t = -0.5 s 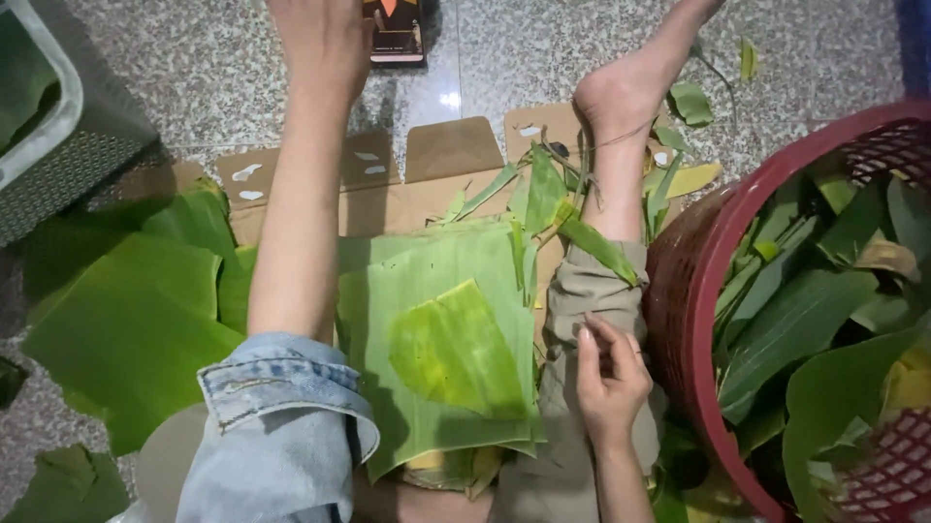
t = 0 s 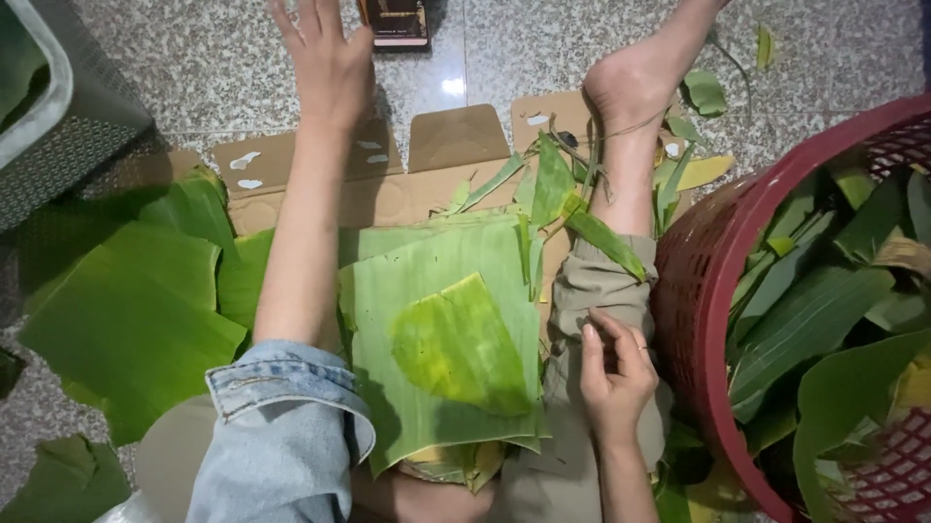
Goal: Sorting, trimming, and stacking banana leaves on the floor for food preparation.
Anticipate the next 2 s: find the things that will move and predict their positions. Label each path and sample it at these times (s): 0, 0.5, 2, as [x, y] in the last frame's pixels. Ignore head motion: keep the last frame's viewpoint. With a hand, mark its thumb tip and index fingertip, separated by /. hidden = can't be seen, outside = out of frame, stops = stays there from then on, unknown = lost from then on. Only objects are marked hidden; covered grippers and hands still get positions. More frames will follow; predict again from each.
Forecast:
left hand: [359, 42]/[359, 42] [351, 69]/[353, 52] [374, 58]/outside

